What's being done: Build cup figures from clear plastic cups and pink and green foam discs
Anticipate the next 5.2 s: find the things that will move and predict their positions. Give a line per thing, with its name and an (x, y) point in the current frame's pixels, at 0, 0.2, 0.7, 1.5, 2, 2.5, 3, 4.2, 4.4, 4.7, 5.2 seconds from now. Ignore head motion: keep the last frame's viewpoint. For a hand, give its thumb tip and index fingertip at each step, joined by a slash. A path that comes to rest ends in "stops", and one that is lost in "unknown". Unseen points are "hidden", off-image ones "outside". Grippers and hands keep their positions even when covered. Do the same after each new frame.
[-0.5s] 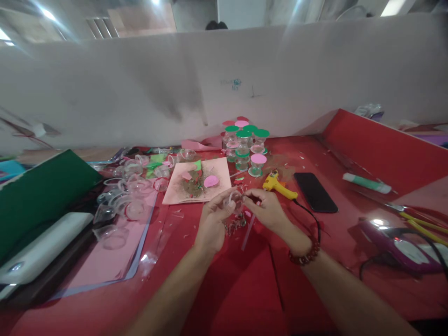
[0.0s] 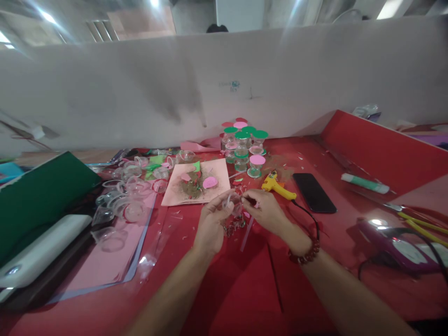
right hand: (242, 201)/(243, 206) (243, 201)/(242, 206) (251, 194)/(250, 199) (240, 199)/(240, 206) (241, 203)/(241, 208) (242, 204)/(241, 208) (242, 198)/(243, 207) (243, 199)/(243, 205) (244, 201)/(245, 206) stops

